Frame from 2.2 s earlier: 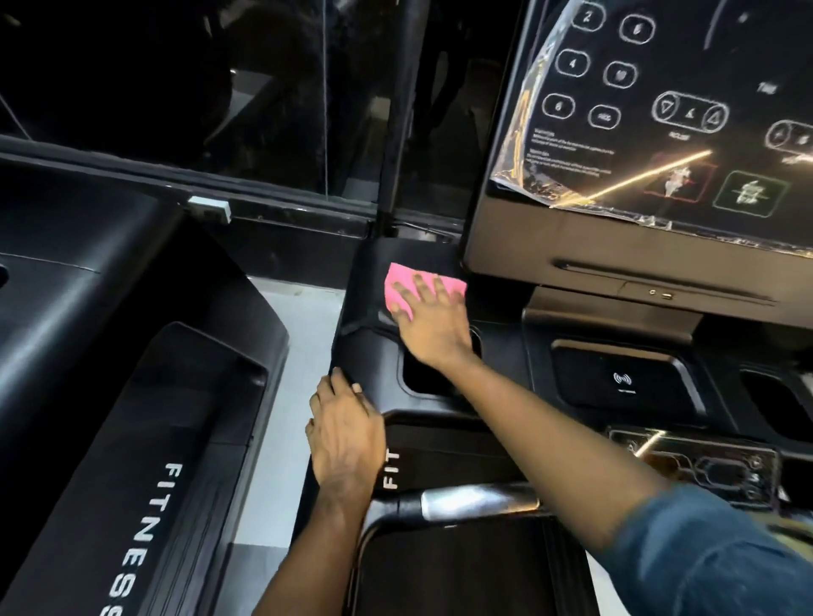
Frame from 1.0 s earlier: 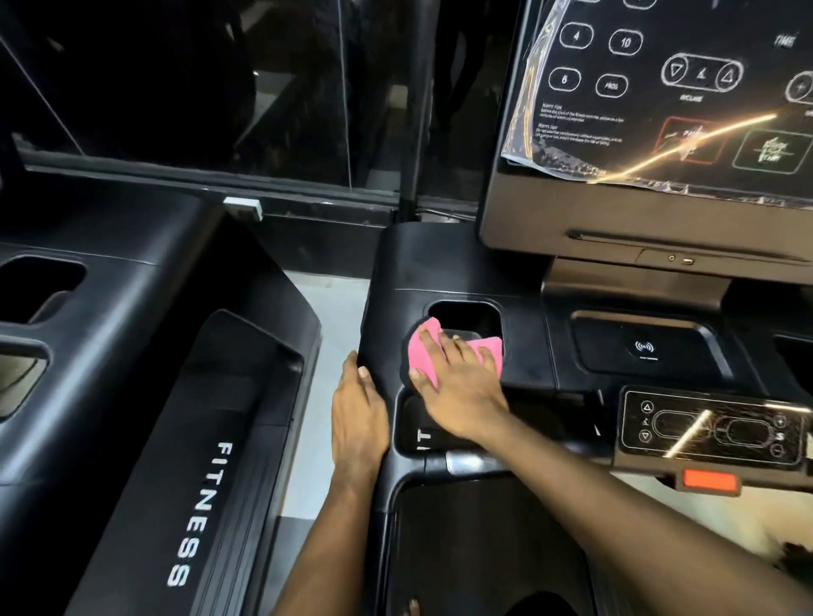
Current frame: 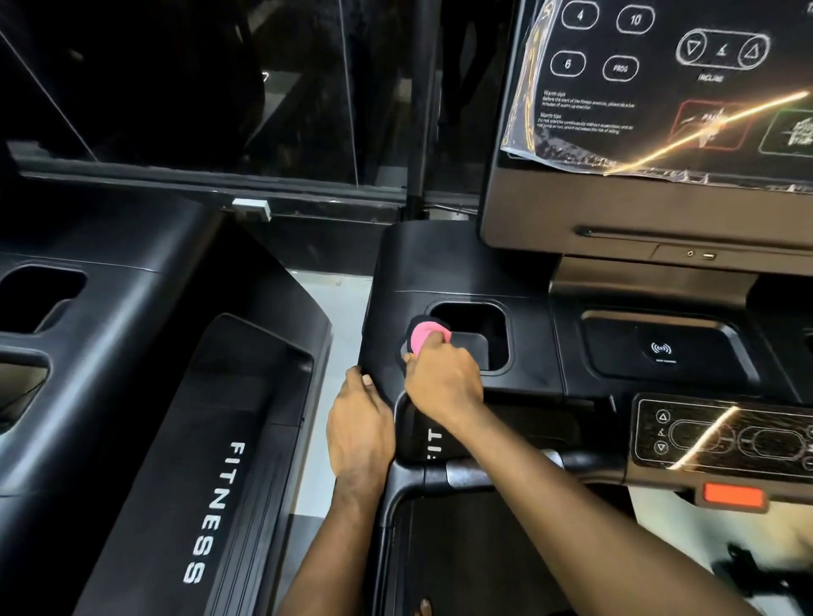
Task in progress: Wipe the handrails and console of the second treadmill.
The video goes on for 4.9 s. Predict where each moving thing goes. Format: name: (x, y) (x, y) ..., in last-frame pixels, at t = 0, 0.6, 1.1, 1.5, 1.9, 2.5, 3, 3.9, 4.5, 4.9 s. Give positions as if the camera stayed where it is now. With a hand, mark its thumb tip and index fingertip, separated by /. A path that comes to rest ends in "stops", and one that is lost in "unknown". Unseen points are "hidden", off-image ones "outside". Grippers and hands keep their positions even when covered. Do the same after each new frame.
pink and grey cleaning cloth: (428, 338) (476, 364) (465, 357) (440, 312) (430, 316) (455, 368) (445, 352) (504, 310) (480, 313) (464, 312)
right hand: (414, 354)/(445, 339) (474, 381)/(476, 357) (466, 365)/(470, 354) (418, 325)/(441, 322) (404, 327)/(442, 323) (445, 416)/(446, 355) (423, 357)/(449, 364) (466, 356)/(490, 341) (463, 355)/(465, 327) (451, 348)/(445, 321)

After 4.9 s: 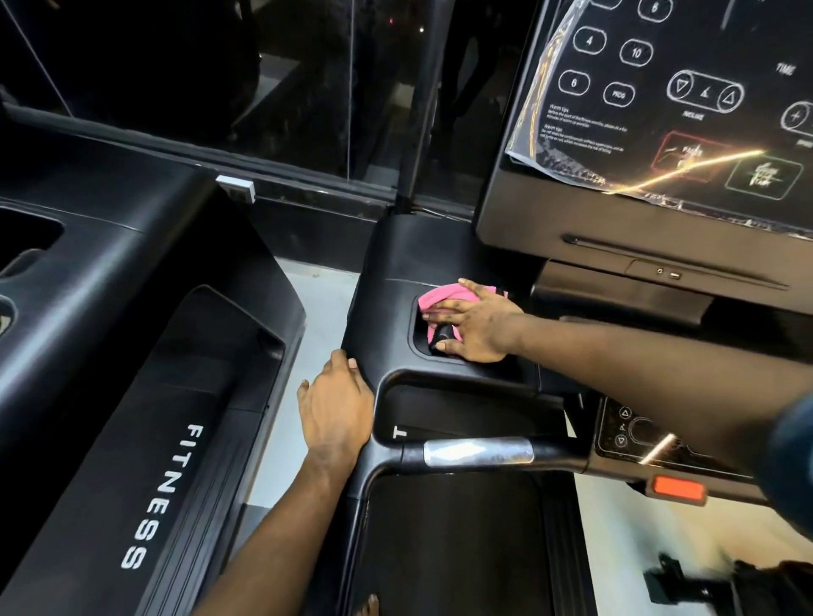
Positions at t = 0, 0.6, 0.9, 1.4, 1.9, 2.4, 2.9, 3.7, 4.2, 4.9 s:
pink and grey cleaning cloth: (451, 306) (451, 300) (436, 307) (483, 274) (460, 296) (409, 317) (428, 303) (509, 360) (476, 369) (530, 405)
left hand: (348, 363)/(349, 369) (345, 362)/(348, 366) (347, 360)/(350, 365) (346, 360)/(349, 365) (346, 361)/(348, 364) (347, 361)/(350, 370) (347, 358)/(349, 367) (345, 363)/(348, 372) (331, 359)/(348, 363) (334, 392)/(344, 374)
right hand: (436, 338)/(431, 314) (410, 292)/(445, 300) (385, 293)/(415, 315) (490, 304)/(490, 267) (469, 337)/(461, 288) (404, 348)/(406, 311) (407, 314)/(418, 328) (474, 379)/(486, 341) (454, 396)/(451, 381) (549, 349)/(522, 399)

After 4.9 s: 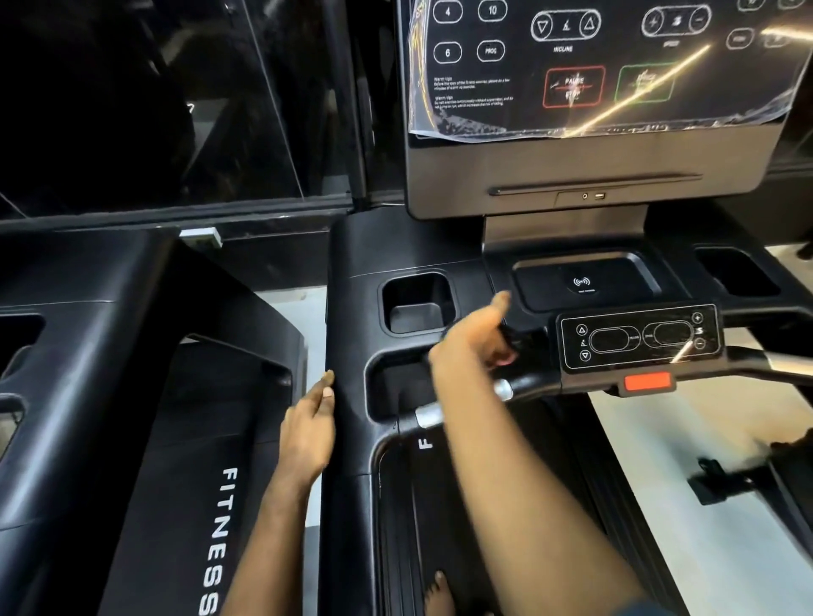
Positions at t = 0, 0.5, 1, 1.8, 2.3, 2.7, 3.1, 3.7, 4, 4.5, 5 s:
pink and grey cleaning cloth: (503, 349) (492, 347) (437, 358) (437, 325) (397, 422) (387, 424) (434, 428) (464, 406) (419, 422) (439, 418) (488, 395)
left hand: (325, 390)/(331, 372) (328, 390)/(330, 370) (328, 396)/(330, 372) (329, 386)/(331, 368) (323, 380)/(330, 369) (326, 381)/(330, 369) (336, 395)/(330, 374) (334, 401)/(330, 380) (332, 399)/(330, 379) (342, 398)/(341, 371) (362, 391)/(343, 371)
right hand: (502, 294)/(498, 347) (493, 302)/(486, 349) (405, 340)/(411, 358) (457, 347)/(427, 340) (401, 461)/(399, 413) (398, 432)/(399, 418) (411, 500)/(405, 410) (449, 418)/(447, 405) (399, 442)/(396, 421) (419, 434)/(420, 410) (469, 405)/(477, 394)

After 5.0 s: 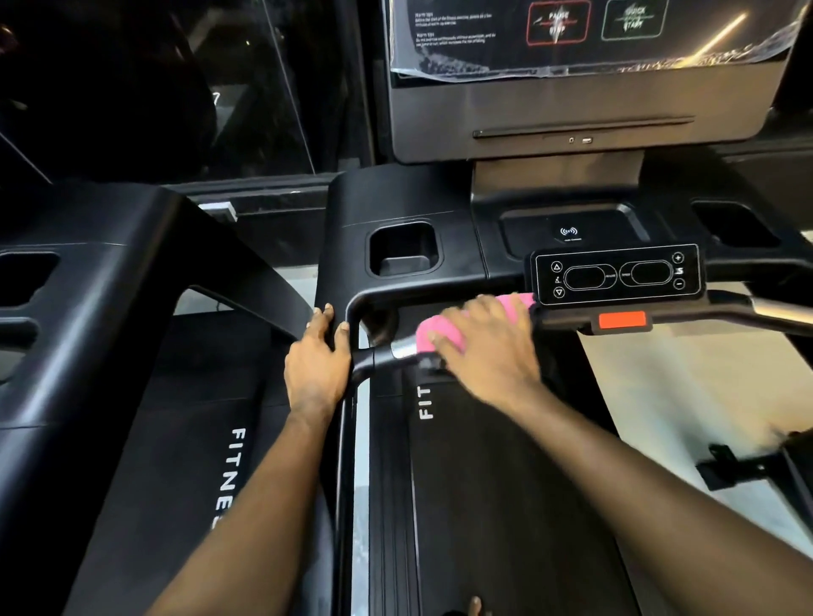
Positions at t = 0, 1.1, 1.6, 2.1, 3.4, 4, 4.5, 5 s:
pink and grey cleaning cloth: (462, 330) (468, 341) (465, 353) (463, 365) (426, 385) (484, 376) (457, 391) (390, 457)
left hand: (341, 323)/(326, 307) (329, 323)/(329, 308) (329, 320)/(329, 306) (327, 319)/(328, 305) (328, 316)/(327, 306) (324, 319)/(334, 331) (319, 349)/(335, 326) (323, 358)/(333, 327)
right hand: (441, 337)/(452, 331) (444, 339)/(496, 329) unknown

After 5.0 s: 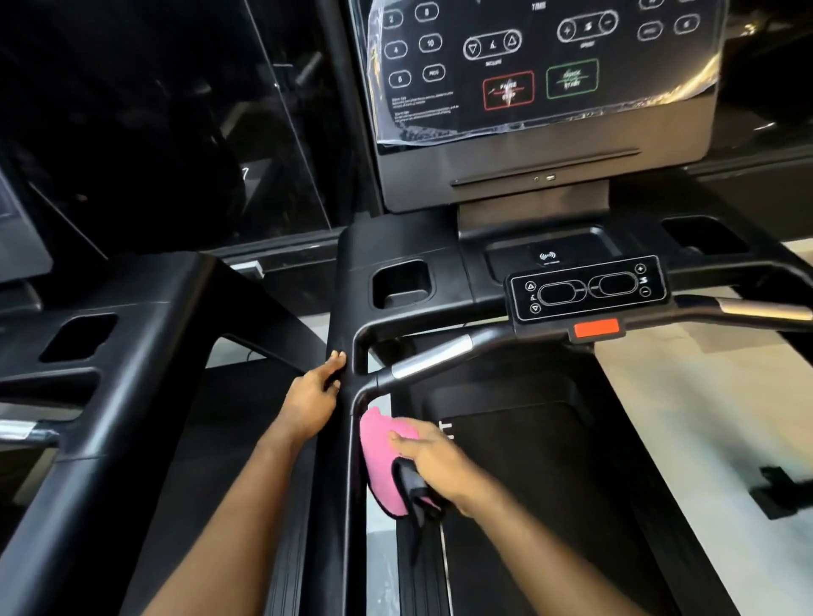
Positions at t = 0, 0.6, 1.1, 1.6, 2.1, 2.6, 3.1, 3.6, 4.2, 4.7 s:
pink and grey cleaning cloth: (395, 466) (576, 245) (531, 289) (536, 307) (534, 286) (495, 356) (428, 380) (487, 316) (420, 371) (601, 263)
left hand: (334, 383)/(343, 356) (429, 315)/(430, 336) (425, 330)/(418, 355) (425, 335)/(420, 360) (419, 338)/(422, 348) (383, 347)/(401, 338) (362, 342)/(364, 326) (342, 346)/(348, 335) (342, 347)/(347, 338) (505, 357)/(483, 330)
right hand: (387, 436)/(385, 427) (557, 261)/(564, 211) (492, 301)/(495, 272) (508, 319)/(518, 274) (503, 284)/(514, 258) (491, 354)/(530, 339) (442, 345)/(438, 347) (456, 360)/(467, 306) (404, 401)/(392, 377) (551, 261)/(581, 207)

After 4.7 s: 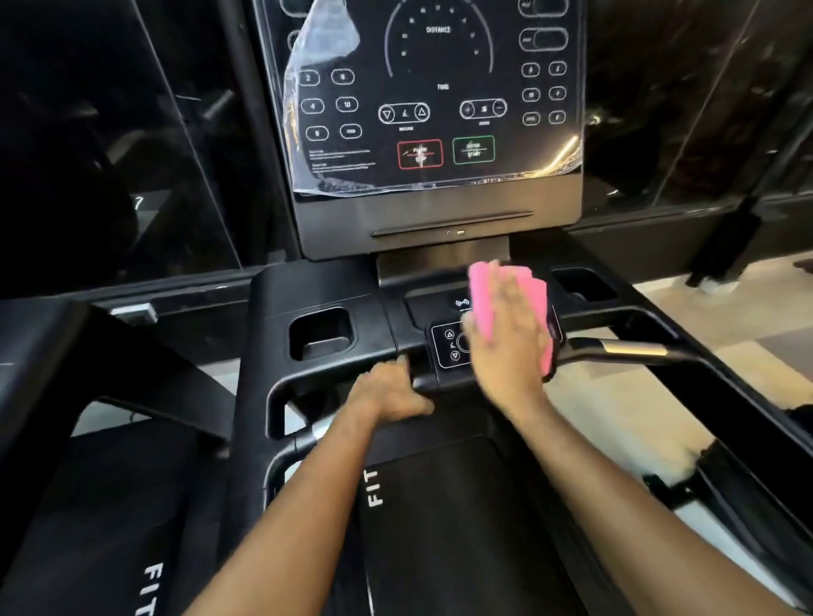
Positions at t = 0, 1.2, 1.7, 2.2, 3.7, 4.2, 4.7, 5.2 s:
pink and grey cleaning cloth: (511, 315) (486, 335) (529, 333) (555, 330) (491, 353) (501, 343) (541, 314) (546, 312)
left hand: (430, 406)/(407, 378) (423, 402)/(408, 392) (419, 401)/(406, 396) (424, 401)/(408, 393) (415, 400)/(406, 396) (417, 400)/(406, 392) (423, 401)/(406, 395) (417, 401)/(402, 398)
right hand: (467, 313)/(491, 264) (447, 316)/(466, 288) (495, 304)/(527, 290) (534, 300)/(567, 289) (448, 349)/(471, 314) (460, 335)/(485, 301) (484, 297)/(499, 304) (493, 288)/(511, 309)

